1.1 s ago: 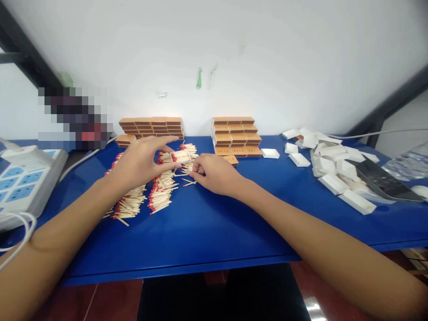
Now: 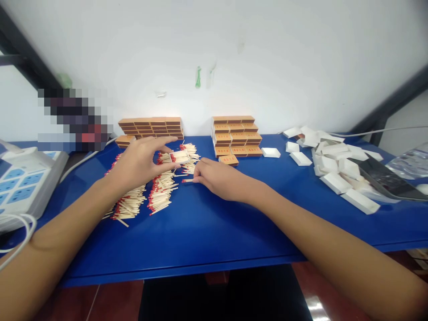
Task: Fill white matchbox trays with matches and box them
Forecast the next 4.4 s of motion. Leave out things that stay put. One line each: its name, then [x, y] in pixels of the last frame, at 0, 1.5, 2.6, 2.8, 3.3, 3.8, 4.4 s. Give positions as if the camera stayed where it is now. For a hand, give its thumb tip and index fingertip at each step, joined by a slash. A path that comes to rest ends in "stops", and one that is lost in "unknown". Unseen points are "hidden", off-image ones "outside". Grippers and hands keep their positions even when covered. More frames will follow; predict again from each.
white matchbox tray: [180, 157] [194, 183] [194, 184] [195, 184] [194, 184] [197, 180] [200, 176]
left hand: [182, 163]/[179, 138] [194, 198]/[197, 169] [194, 193]/[199, 168] [193, 193]/[198, 168] [168, 145]/[168, 134] [143, 142]/[149, 141] [147, 144]/[144, 145]
right hand: [196, 177]/[199, 182] [197, 180]/[200, 177] [200, 181]/[204, 182] [200, 179]/[206, 181] [194, 181]/[200, 176] [203, 191]/[204, 177] [206, 186]/[205, 174]

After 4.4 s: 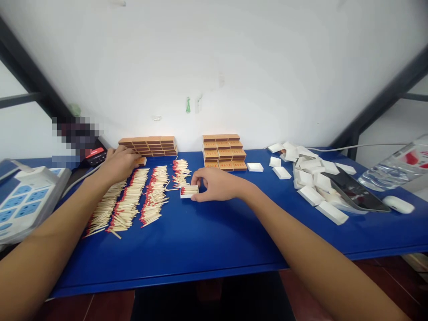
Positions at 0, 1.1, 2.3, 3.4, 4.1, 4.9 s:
white matchbox tray: [189, 191] [191, 163] [188, 170] hidden hidden hidden
orange matchbox sleeve: [139, 160] [174, 167] [174, 170] [178, 165] [234, 172] [232, 172]
left hand: [144, 160]/[142, 161] [176, 175]/[175, 164] [174, 179]/[172, 164] [179, 177]/[172, 158] [190, 188]/[186, 181] [217, 177]/[203, 175]
right hand: [194, 200]/[195, 189] [192, 171]/[197, 165] [189, 177]/[187, 168] [179, 170]/[173, 160] [234, 166]/[238, 168] [233, 177]/[239, 179]

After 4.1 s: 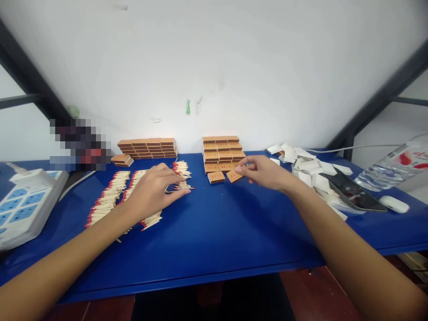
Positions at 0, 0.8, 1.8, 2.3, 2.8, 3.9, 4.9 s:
white matchbox tray: [255, 167] [255, 167] hidden hidden hidden [191, 212] [196, 202]
left hand: [191, 189]/[186, 183] [217, 179]/[204, 177] [222, 179]/[203, 176] [221, 178]/[204, 176] [212, 172]/[195, 166] [187, 223]/[180, 211] [188, 209]/[189, 200]
right hand: [234, 168]/[238, 169] [233, 179]/[239, 180] [239, 174]/[248, 170] [239, 169]/[247, 169] [255, 168]/[256, 170] [190, 188]/[195, 189] [197, 197]/[203, 198]

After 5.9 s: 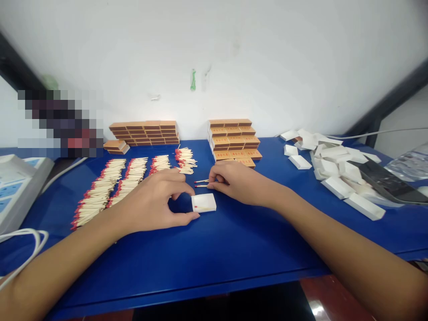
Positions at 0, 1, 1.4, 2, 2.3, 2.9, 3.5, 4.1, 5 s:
white matchbox tray: [204, 203] [202, 204] [203, 200] [204, 204] [203, 204] [204, 204] [202, 201] [201, 198] [197, 192]
small bunch of red-tipped matches: [202, 183] [202, 183] [207, 184] [207, 184] [207, 184] [207, 184] [207, 184] [203, 183] [197, 193]
left hand: [196, 211]/[193, 201] [195, 211]/[191, 201] [195, 206]/[194, 196] [196, 210]/[193, 201] [195, 211]/[192, 201] [195, 211]/[194, 201] [194, 208]/[191, 198] [193, 207]/[189, 197] [190, 199]/[186, 191]
right hand: [210, 184]/[215, 187] [206, 187]/[214, 190] [209, 179]/[217, 182] [225, 178]/[218, 181] [222, 182]/[226, 185] [211, 173]/[203, 174] [210, 174]/[213, 176] [209, 182]/[213, 184] [204, 189]/[205, 190]

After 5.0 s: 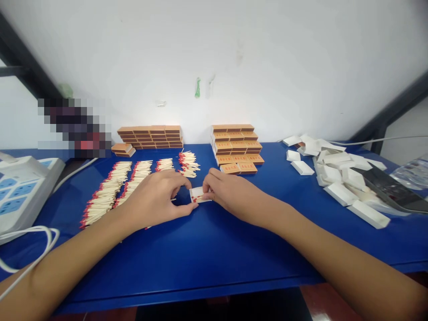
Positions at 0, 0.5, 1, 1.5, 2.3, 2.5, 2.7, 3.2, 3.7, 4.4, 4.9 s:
white matchbox tray: [200, 194] [201, 196] [202, 198] [185, 180] [195, 206] [202, 224] [201, 218] [200, 213] [197, 202] [196, 214] [197, 213]
small bunch of red-tipped matches: hidden hidden hidden hidden hidden [182, 179] [187, 180] [199, 182] [202, 183] stops
left hand: [193, 202]/[190, 194] [195, 204]/[190, 195] [194, 206]/[191, 197] [178, 190]/[176, 181] [185, 215]/[184, 202] [190, 231]/[189, 215] [189, 225]/[191, 211] [190, 218]/[190, 205] [187, 207]/[188, 195] [186, 222]/[184, 208] [186, 222]/[184, 209]
right hand: [207, 192]/[208, 193] [207, 193]/[213, 197] [206, 196]/[207, 200] [199, 177]/[199, 179] [193, 177]/[194, 180] [188, 180]/[190, 183] [188, 181]/[190, 183] [206, 180]/[208, 182] [208, 183]/[211, 183] [209, 184]/[212, 187] [213, 184]/[209, 187]

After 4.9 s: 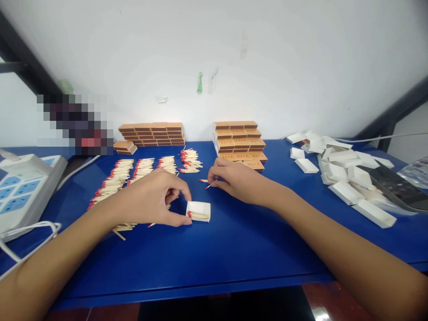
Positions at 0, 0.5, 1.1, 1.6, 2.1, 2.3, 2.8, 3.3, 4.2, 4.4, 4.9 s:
white matchbox tray: [199, 211] [198, 206] [197, 195] [196, 197] [197, 200] [196, 201] [193, 194] [193, 190] [193, 194] [192, 191] [194, 195]
small bunch of red-tipped matches: [206, 183] [207, 182] [201, 185] [195, 197] hidden hidden hidden hidden hidden hidden hidden
few red-tipped matches: hidden hidden hidden hidden hidden [183, 173] [196, 176] [198, 171] [196, 180] stops
left hand: [188, 221]/[186, 207] [189, 214]/[185, 201] [191, 205]/[186, 194] [192, 205]/[186, 195] [191, 212]/[185, 199] [190, 211]/[185, 199] [186, 204]/[182, 194] [185, 201]/[182, 191] [186, 203]/[182, 194] [186, 200]/[181, 191] [186, 204]/[182, 195]
right hand: [214, 182]/[211, 185] [209, 183]/[212, 181] [208, 184]/[209, 186] [198, 194]/[202, 197] [194, 172]/[198, 174] [191, 172]/[193, 173] [200, 173]/[204, 176] [203, 170]/[207, 172] [203, 168]/[206, 172] [203, 171]/[207, 175] [199, 179]/[202, 180]

